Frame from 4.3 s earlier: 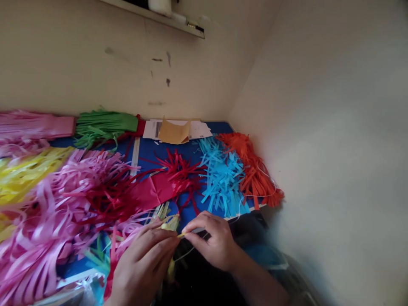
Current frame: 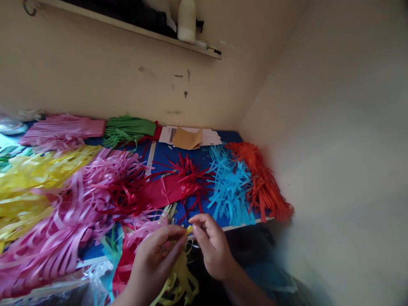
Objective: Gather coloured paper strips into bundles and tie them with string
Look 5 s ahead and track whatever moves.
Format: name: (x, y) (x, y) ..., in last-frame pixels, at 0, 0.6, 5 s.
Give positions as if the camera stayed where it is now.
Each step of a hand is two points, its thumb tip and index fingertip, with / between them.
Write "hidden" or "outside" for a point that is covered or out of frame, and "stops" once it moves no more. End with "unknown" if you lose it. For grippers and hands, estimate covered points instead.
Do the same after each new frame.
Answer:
yellow paper tassel: (178, 279) (179, 280) (157, 236)
left hand: (185, 240)/(185, 236) (190, 237)/(190, 238) outside

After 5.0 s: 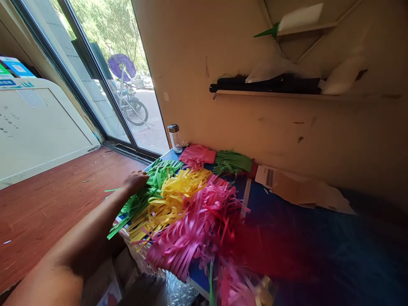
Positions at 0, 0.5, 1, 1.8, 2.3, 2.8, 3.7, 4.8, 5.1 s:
light green fringed paper bundle: (150, 177) (138, 165) (188, 153) (270, 226) (277, 225) (285, 224) (262, 245) (266, 243) (277, 244)
left hand: (151, 182)/(151, 176) (131, 153)/(126, 154) (184, 138)/(185, 136) (258, 212)/(270, 192) unknown

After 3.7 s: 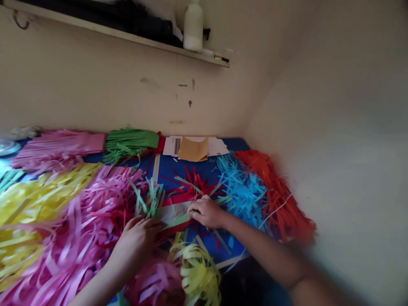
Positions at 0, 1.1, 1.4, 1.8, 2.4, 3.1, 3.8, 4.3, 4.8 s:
light green fringed paper bundle: (172, 216) (177, 211) (183, 206) (178, 210) (176, 206) (175, 205) (176, 203) (174, 204) (174, 206)
left hand: (151, 235)/(164, 226) (166, 207)/(160, 214) (165, 208)/(170, 206) (169, 218)/(171, 216) (165, 210)/(164, 213) (166, 204)/(159, 213) (169, 209)/(170, 210) (161, 210)/(167, 209) (163, 207)/(161, 212)
right hand: (190, 213)/(188, 214) (188, 203)/(192, 205) (203, 191)/(203, 189) (191, 213)/(184, 209) (187, 203)/(188, 204) (187, 201)/(192, 203) (183, 203)/(184, 205) (182, 201)/(184, 204) (187, 199)/(190, 200)

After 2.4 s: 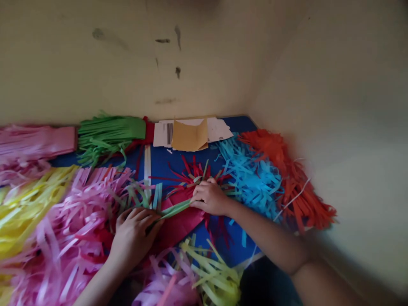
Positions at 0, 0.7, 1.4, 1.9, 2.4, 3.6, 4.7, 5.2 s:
left hand: (163, 217)/(163, 219) (163, 209)/(156, 219) (168, 216)/(168, 216) (158, 218)/(166, 214) (160, 214)/(158, 218) (167, 214)/(169, 215) (170, 218)/(175, 220) (168, 209)/(173, 208)
right hand: (188, 204)/(190, 204) (189, 201)/(194, 202) (183, 206)/(185, 206) (182, 203)/(185, 205) (188, 198)/(191, 199) (179, 206)/(182, 207) (187, 205)/(190, 208) (184, 204)/(187, 205)

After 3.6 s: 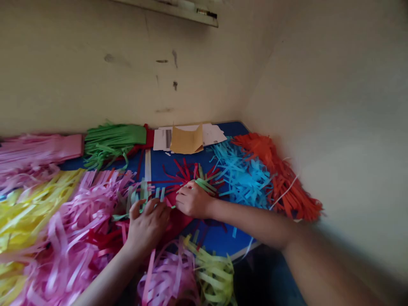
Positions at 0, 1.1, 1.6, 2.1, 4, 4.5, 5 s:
light green fringed paper bundle: (173, 207) (179, 207) (176, 203) (177, 185) (210, 299) outside outside
left hand: (167, 210)/(169, 212) (169, 213)/(174, 216) (168, 205)/(173, 206) (153, 220)/(175, 213) (205, 271)/(205, 266) (210, 281)/(209, 274) (206, 279)/(204, 269)
right hand: (178, 203)/(181, 205) (186, 203)/(188, 205) (182, 201)/(185, 203) (197, 232)/(192, 225) (214, 154)/(215, 153) (223, 158)/(218, 158) (235, 159)/(229, 155)

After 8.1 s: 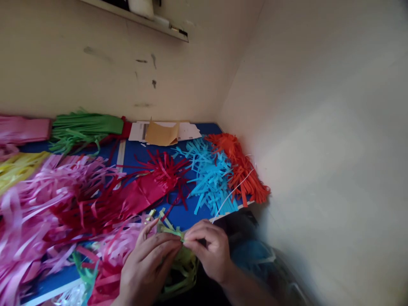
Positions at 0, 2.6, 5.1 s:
yellow paper tassel: (187, 265) (187, 265) (156, 261)
white string: (232, 192) (204, 234) (232, 305)
light green fringed paper bundle: (175, 267) hidden (123, 282)
right hand: (183, 240)/(182, 243) (205, 232)/(194, 236) (158, 246)/(157, 238)

